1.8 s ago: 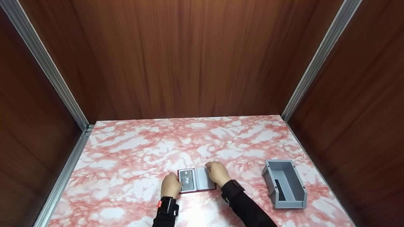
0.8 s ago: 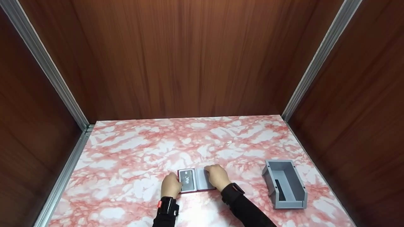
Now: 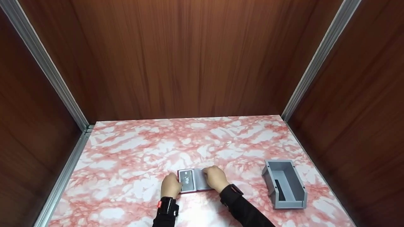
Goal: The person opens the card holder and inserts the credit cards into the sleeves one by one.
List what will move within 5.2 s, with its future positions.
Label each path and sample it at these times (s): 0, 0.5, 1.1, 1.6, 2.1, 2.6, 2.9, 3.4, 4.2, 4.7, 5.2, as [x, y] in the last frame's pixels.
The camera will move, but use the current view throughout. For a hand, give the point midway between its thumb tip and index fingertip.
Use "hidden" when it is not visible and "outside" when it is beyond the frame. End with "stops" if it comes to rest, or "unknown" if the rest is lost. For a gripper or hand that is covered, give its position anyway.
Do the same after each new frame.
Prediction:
right hand: [209, 173] [205, 175] [198, 175] [196, 176] [194, 177] [193, 177] [193, 176] [194, 176] [195, 176] [200, 173] [212, 169]

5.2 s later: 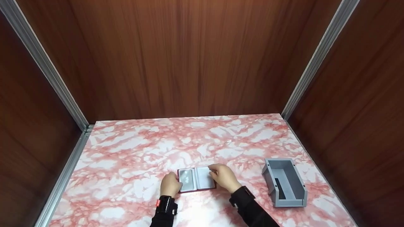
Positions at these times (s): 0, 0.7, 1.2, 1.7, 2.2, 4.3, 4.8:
right hand: [212, 168] [231, 162] [245, 160] [264, 158] [278, 162] [282, 179] [282, 177]

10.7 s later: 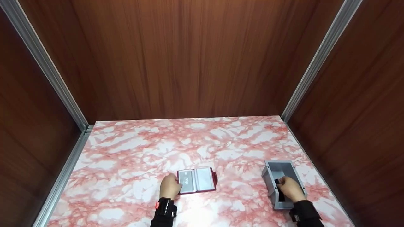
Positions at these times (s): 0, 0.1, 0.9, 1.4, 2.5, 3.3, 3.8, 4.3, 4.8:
black credit card: hidden hidden [284, 184] [289, 177] [264, 165] [247, 166] [237, 168] [229, 172] [223, 173]

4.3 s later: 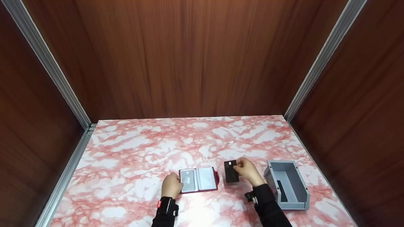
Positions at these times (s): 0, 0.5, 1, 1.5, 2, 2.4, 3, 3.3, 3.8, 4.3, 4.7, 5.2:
black credit card: [231, 172] [225, 173] [213, 176] [207, 176] [202, 176] [201, 177] [200, 177] [200, 177] [200, 178] [198, 179] [196, 179] [192, 179]
right hand: [238, 164] [232, 166] [221, 168] [213, 169] [209, 168] [209, 169] [208, 170] [208, 170] [208, 170] [207, 172] [204, 172] [201, 173]

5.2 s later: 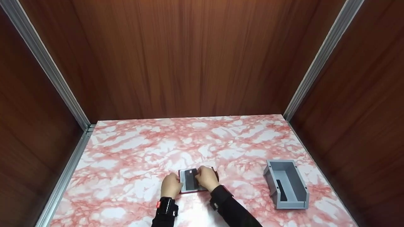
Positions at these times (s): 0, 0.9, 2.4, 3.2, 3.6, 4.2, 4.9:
right hand: [201, 173] [199, 174] [207, 167] [209, 166] [210, 167] [211, 169] [208, 171]

